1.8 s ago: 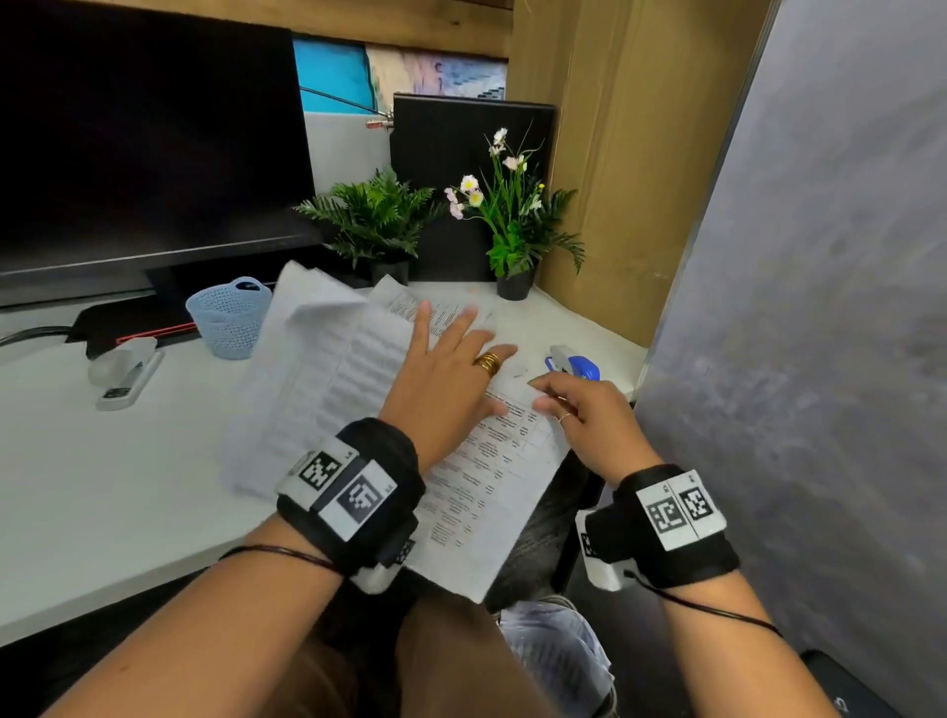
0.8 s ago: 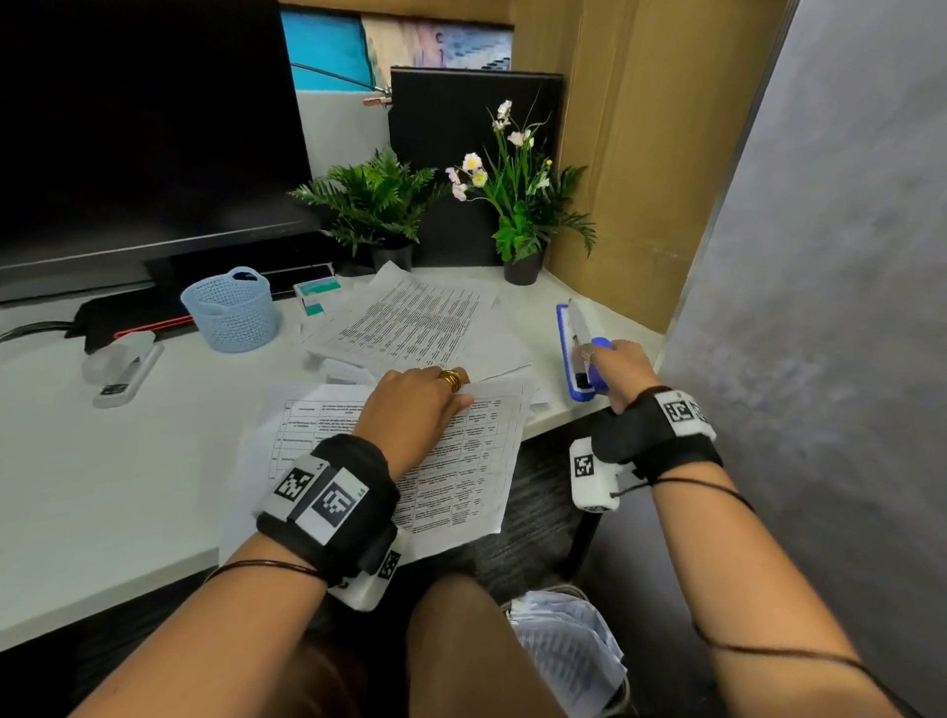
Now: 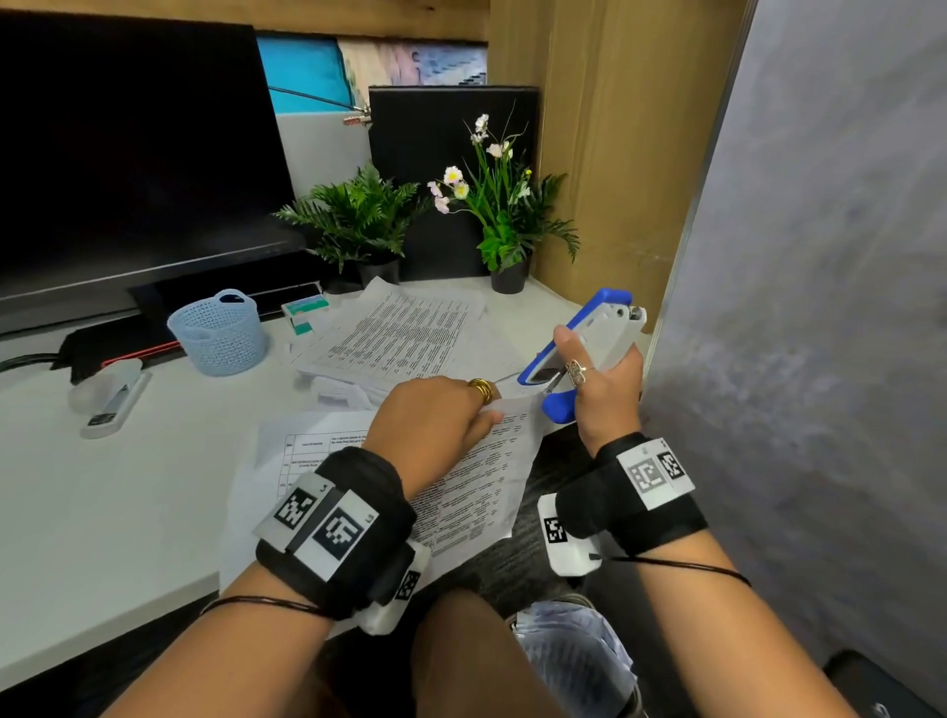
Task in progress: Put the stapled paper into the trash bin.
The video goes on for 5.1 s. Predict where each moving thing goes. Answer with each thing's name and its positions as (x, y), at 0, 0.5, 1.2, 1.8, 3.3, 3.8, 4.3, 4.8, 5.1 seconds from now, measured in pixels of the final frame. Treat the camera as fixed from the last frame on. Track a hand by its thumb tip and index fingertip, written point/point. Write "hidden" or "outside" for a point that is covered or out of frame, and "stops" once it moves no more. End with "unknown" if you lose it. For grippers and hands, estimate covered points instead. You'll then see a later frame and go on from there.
blue and grey stapler: (583, 352) (576, 361) (584, 375) (602, 370) (603, 364) (610, 369) (603, 356) (573, 371) (565, 374)
printed paper sheets: (402, 491) (404, 488) (411, 494) (436, 506) (440, 519) (443, 488) (444, 491) (434, 484) (451, 499)
left hand: (506, 401)/(484, 400) (514, 393)/(488, 393) (569, 447)/(504, 426) (559, 445)/(489, 437) (562, 466)/(476, 444) (595, 460)/(490, 436) (550, 417)/(520, 401) (530, 400)/(510, 404) (522, 395)/(496, 397)
right hand: (555, 324)/(571, 328) (564, 330)/(565, 331) (576, 329)/(577, 336) (591, 321)/(581, 333) (600, 300)/(595, 330) (608, 314)/(595, 336) (577, 304)/(579, 323) (564, 357)/(583, 364) (544, 330)/(558, 332)

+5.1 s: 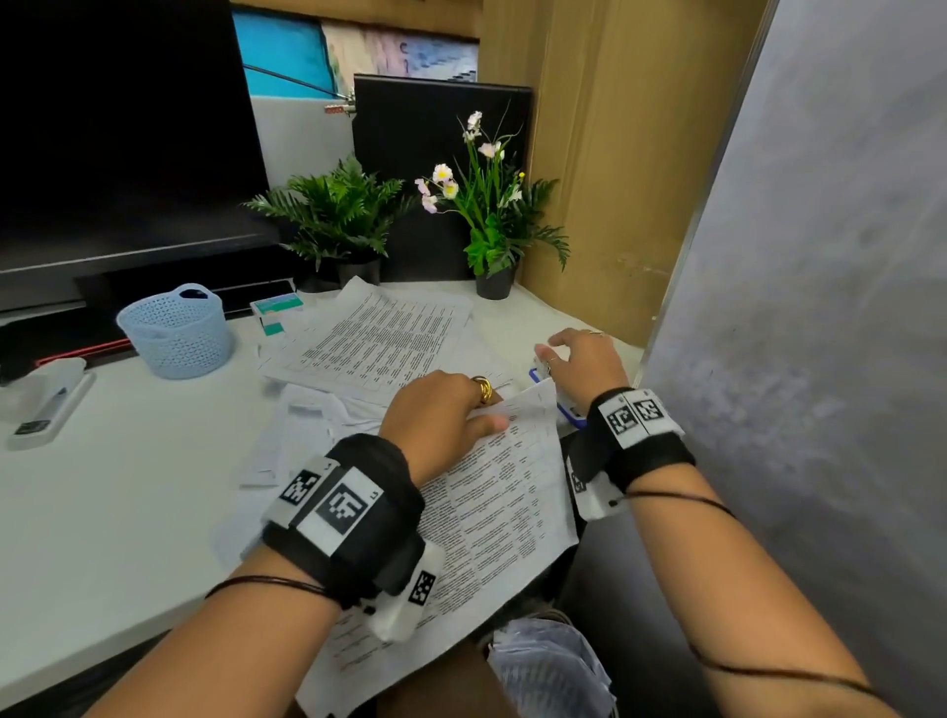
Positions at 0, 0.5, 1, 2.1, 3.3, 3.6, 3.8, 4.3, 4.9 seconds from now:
printed paper sheets: (436, 526) (428, 509) (445, 530) (585, 655) (540, 660) hidden hidden hidden hidden
printed paper sheets: (376, 339) (376, 339) (376, 339) (376, 339) (376, 339) (376, 339) (376, 339) (376, 339) (427, 405)
left hand: (516, 412)/(487, 413) (495, 422)/(484, 418) (511, 445)/(494, 450) (552, 488)/(539, 425) (550, 507)/(532, 430) (546, 504)/(532, 435) (538, 460)/(535, 422) (463, 426)/(439, 411) (499, 472)/(461, 508)
right hand: (536, 341)/(549, 343) (534, 412)/(527, 394) (567, 441)/(558, 431) (594, 583)/(581, 590) (519, 696)/(522, 660) (539, 592)/(553, 575) (556, 535)/(552, 533) (506, 460)/(510, 428) (505, 432)/(497, 456)

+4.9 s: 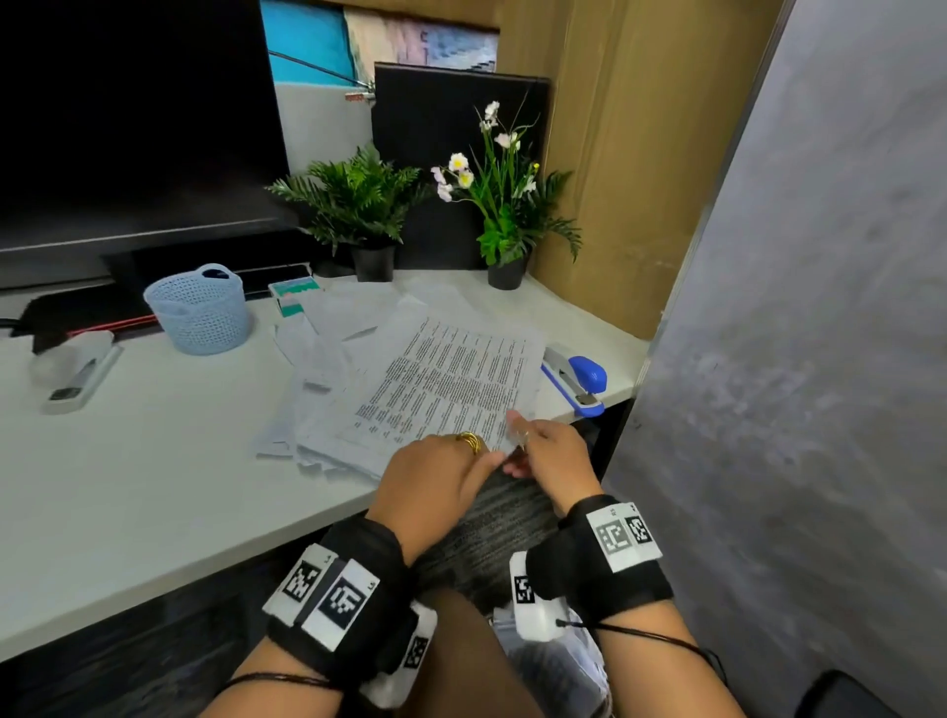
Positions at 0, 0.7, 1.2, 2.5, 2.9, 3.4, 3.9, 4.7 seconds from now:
blue and grey stapler: (573, 379) (573, 379) (558, 375) (583, 408) (583, 419) (582, 413) (577, 413) (552, 379)
printed paper sheets: (436, 388) (413, 482) (376, 473) (432, 497) (440, 512) (437, 519) (438, 522) (441, 540)
left hand: (504, 451)/(466, 483) (486, 391)/(482, 369) (468, 407)/(465, 396) (525, 430)/(514, 419) (521, 445)/(496, 459) (521, 432)/(487, 457) (528, 430)/(504, 444) (498, 421)/(479, 431)
right hand: (510, 415)/(502, 438) (529, 432)/(515, 430) (564, 366)/(576, 365) (589, 355)/(585, 373) (577, 369)/(586, 378) (588, 355)/(570, 373) (587, 360)/(579, 384) (542, 341)/(556, 345)

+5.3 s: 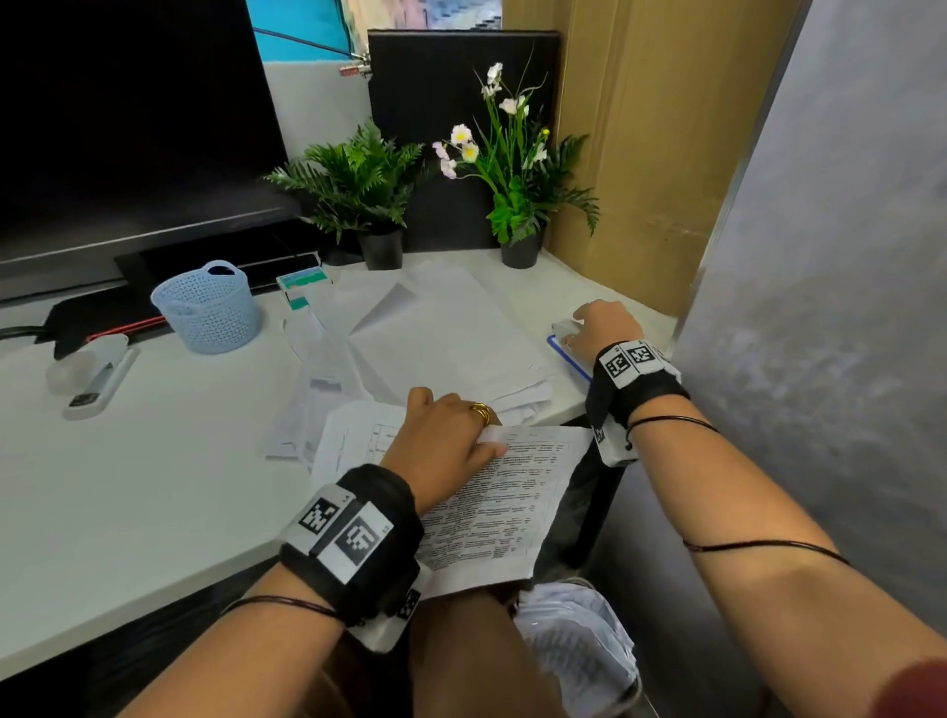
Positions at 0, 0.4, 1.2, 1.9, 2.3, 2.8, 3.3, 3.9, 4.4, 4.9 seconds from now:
blue and grey stapler: (567, 346) (592, 359) stops
printed paper sheets: (451, 496) (453, 481) (548, 467) (615, 529) (606, 612) (583, 623) (567, 643) (567, 622) hidden hidden
creased blank paper sheets: (441, 338) (441, 338) (441, 338) (441, 338) (441, 338) (441, 338) (441, 338) (441, 338) (441, 338) (459, 365)
left hand: (511, 432)/(496, 424) (501, 410)/(493, 406) (532, 472)/(532, 475) (579, 484)/(557, 451) (574, 423)/(559, 381) (568, 460)/(563, 413) (572, 459)/(569, 402) (582, 477)/(563, 405) (534, 425)/(530, 367) (491, 456)/(496, 437)
right hand: (567, 332)/(580, 324) (522, 433)/(511, 414) (594, 480)/(573, 466) (709, 512)/(642, 476) (648, 552)/(599, 545) (620, 571)/(604, 569) (592, 591)/(598, 598) (559, 575)/(578, 583) (565, 525)/(563, 550) (581, 406)/(571, 419)

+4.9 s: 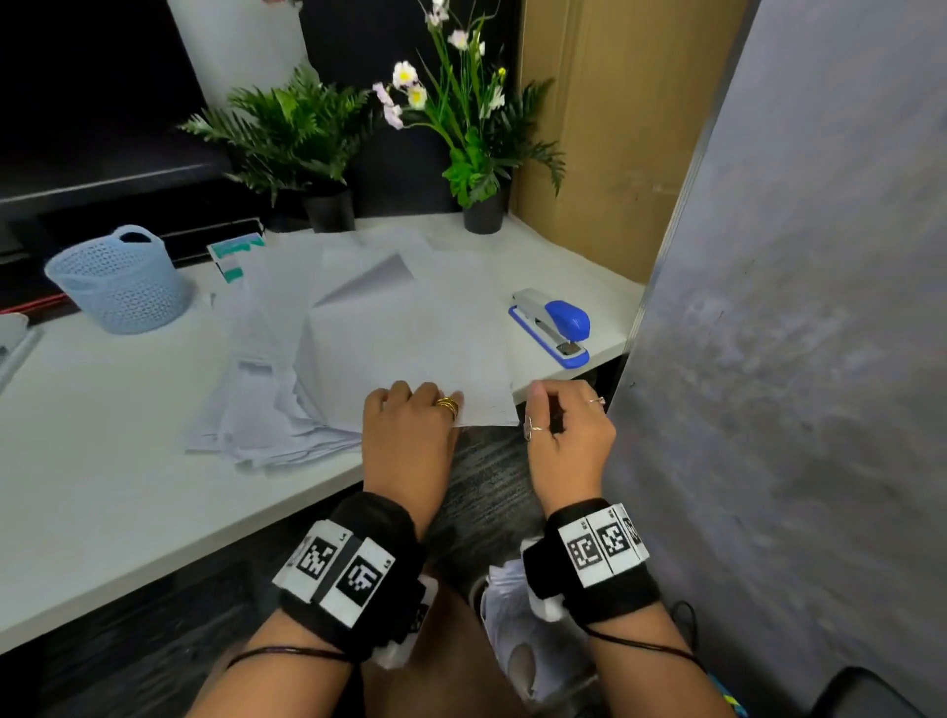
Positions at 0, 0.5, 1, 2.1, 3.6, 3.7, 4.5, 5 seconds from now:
blue and grey stapler: (550, 326) (550, 326) (550, 326) (544, 257) (543, 289) (546, 288) (552, 335) (552, 335)
creased blank paper sheets: (407, 340) (407, 354) (418, 382) (394, 408) (363, 562) (373, 561) (419, 501) (422, 510)
left hand: (441, 440)/(447, 420) (478, 444)/(472, 391) (439, 338)/(426, 262) (383, 328)/(380, 299) (458, 364)/(430, 404) (468, 371)/(439, 409) (427, 361)/(429, 354) (461, 422)/(464, 403)
right hand: (536, 384)/(527, 398) (513, 388)/(522, 349) (489, 282)/(473, 273) (522, 220)/(522, 216) (559, 211)/(528, 245) (545, 210)/(519, 241) (499, 279)/(510, 277) (527, 381)/(525, 347)

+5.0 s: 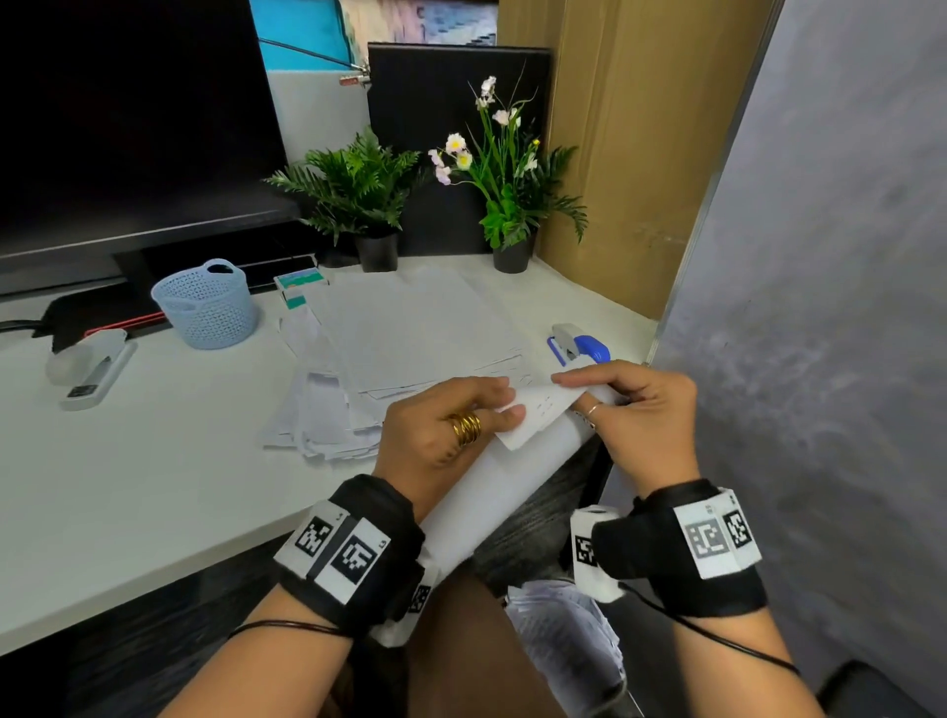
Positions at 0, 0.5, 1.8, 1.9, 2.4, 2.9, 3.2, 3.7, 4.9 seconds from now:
creased blank paper sheets: (488, 481) (581, 573) (568, 617) (563, 620) (573, 611) (555, 644) (555, 644) (555, 644) hidden
blank white paper sheets: (414, 326) (414, 326) (414, 326) (414, 326) (414, 326) (414, 326) (414, 326) (422, 338) (372, 336)
left hand: (514, 419)/(514, 406) (559, 446)/(567, 454) (577, 474)/(573, 428) (570, 456)/(546, 390) (554, 481)/(530, 398) (533, 492)/(529, 400) (506, 438)/(513, 364) (443, 403)/(445, 385) (472, 288)/(469, 233)
right hand: (562, 393)/(564, 362) (602, 510)/(582, 456) (631, 571)/(625, 569) (615, 567)/(611, 572) (617, 555)/(615, 558) (542, 534)/(559, 495) (563, 439)/(560, 426) (515, 361)/(523, 394) (504, 297)/(503, 293)

